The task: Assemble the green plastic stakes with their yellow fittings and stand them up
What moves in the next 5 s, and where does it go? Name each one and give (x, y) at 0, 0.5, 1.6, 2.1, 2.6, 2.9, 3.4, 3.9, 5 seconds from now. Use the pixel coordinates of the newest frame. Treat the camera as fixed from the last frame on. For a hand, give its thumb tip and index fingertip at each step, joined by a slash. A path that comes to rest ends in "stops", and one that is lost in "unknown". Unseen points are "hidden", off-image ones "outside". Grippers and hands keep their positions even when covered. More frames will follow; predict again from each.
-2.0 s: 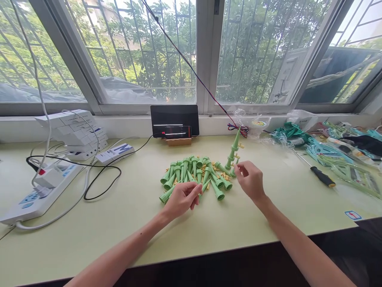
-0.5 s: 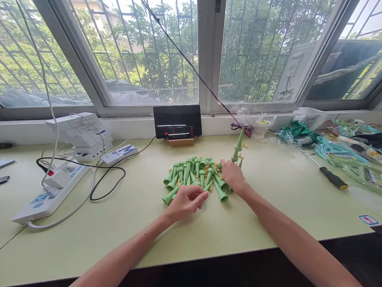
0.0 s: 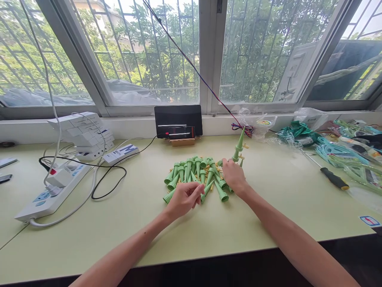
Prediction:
green plastic stake: (220, 163) (206, 165) (196, 189) (196, 194) stops
left hand: (204, 186)/(203, 199) (198, 179)/(200, 184) (196, 176)/(195, 174) (198, 177)/(197, 176) (197, 178)/(197, 177) stops
right hand: (224, 168)/(224, 168) (208, 170)/(208, 160) (213, 166)/(210, 162) (225, 167)/(218, 164) (224, 168)/(219, 167) (219, 168)/(215, 167) (226, 171)/(221, 169) (231, 175)/(225, 171) (230, 175)/(227, 173)

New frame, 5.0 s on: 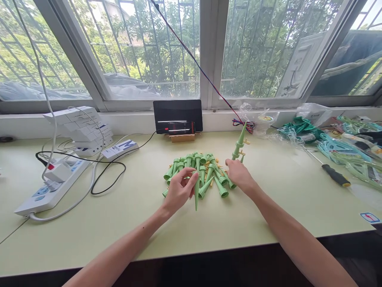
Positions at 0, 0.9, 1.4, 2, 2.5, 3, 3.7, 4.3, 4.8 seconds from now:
green plastic stake: (196, 192) (196, 188) (198, 183) (200, 185) stops
small yellow fitting: hidden (207, 162) (202, 170) stops
right hand: (230, 171)/(227, 169) (211, 165)/(205, 163) (207, 172)/(202, 173) (205, 171)/(204, 174) (205, 171)/(205, 173) (206, 169)/(206, 173) (206, 170)/(205, 172) (204, 172)/(204, 174) (205, 172)/(205, 176)

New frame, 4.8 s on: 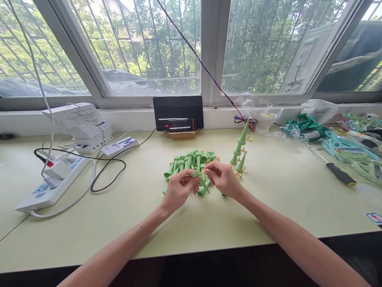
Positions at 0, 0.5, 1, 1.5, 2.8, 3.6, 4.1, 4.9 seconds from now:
right hand: (205, 170)/(206, 174) (205, 171)/(207, 177) (206, 169)/(217, 179) (206, 170)/(205, 177) (203, 172)/(201, 171) (203, 173)/(210, 184) (203, 172)/(204, 178) (202, 176)/(205, 182)

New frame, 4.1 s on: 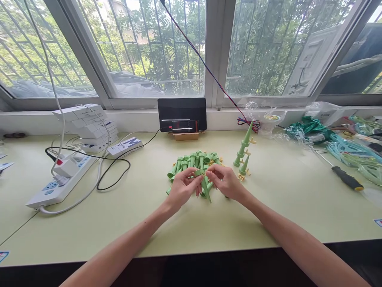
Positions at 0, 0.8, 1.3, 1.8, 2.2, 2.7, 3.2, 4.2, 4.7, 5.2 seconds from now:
right hand: (207, 173)/(208, 179) (206, 177)/(208, 183) (207, 174)/(216, 187) (208, 175)/(203, 169) (209, 175)/(205, 172) (208, 175)/(207, 179) (208, 173)/(215, 185) (206, 177)/(206, 176) (208, 172)/(214, 184) (208, 170)/(218, 184)

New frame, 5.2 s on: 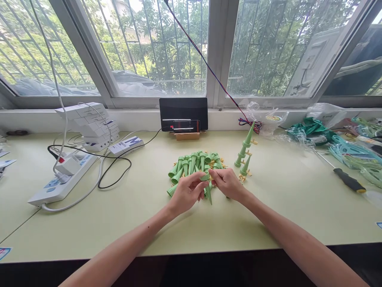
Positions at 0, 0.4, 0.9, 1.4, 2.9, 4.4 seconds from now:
left hand: (208, 182)/(208, 179) (203, 174)/(200, 172) (202, 174)/(200, 172) (204, 178)/(204, 175) (207, 182)/(207, 179) (204, 178)/(204, 175)
right hand: (209, 170)/(219, 184) (208, 174)/(204, 170) (210, 173)/(208, 179) (209, 172)/(213, 186) (209, 171)/(219, 188) (210, 174)/(215, 186)

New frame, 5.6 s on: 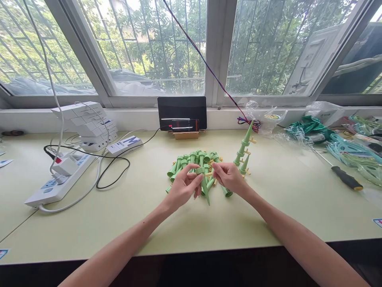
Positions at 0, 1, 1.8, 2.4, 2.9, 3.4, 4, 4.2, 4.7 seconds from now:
green plastic stake: (204, 187) (212, 205) stops
small yellow fitting: (208, 179) (217, 198) stops
small yellow fitting: (242, 176) (242, 176) (242, 176) (242, 176) (242, 176) (242, 176) (242, 177) (240, 172) (214, 172)
left hand: (205, 176)/(202, 172) (212, 190)/(214, 189) (202, 178)/(204, 180) (202, 180)/(203, 185) (204, 182)/(204, 187) (204, 182)/(204, 188) (204, 183)/(205, 189) (205, 183)/(205, 188) (204, 179)/(204, 178)
right hand: (212, 163)/(217, 179) (216, 161)/(221, 174) (220, 159)/(220, 164) (213, 167)/(213, 172) (239, 170)/(238, 176) (248, 178)/(242, 177) (245, 179)/(243, 181) (241, 173)/(241, 176) (214, 174)/(212, 176)

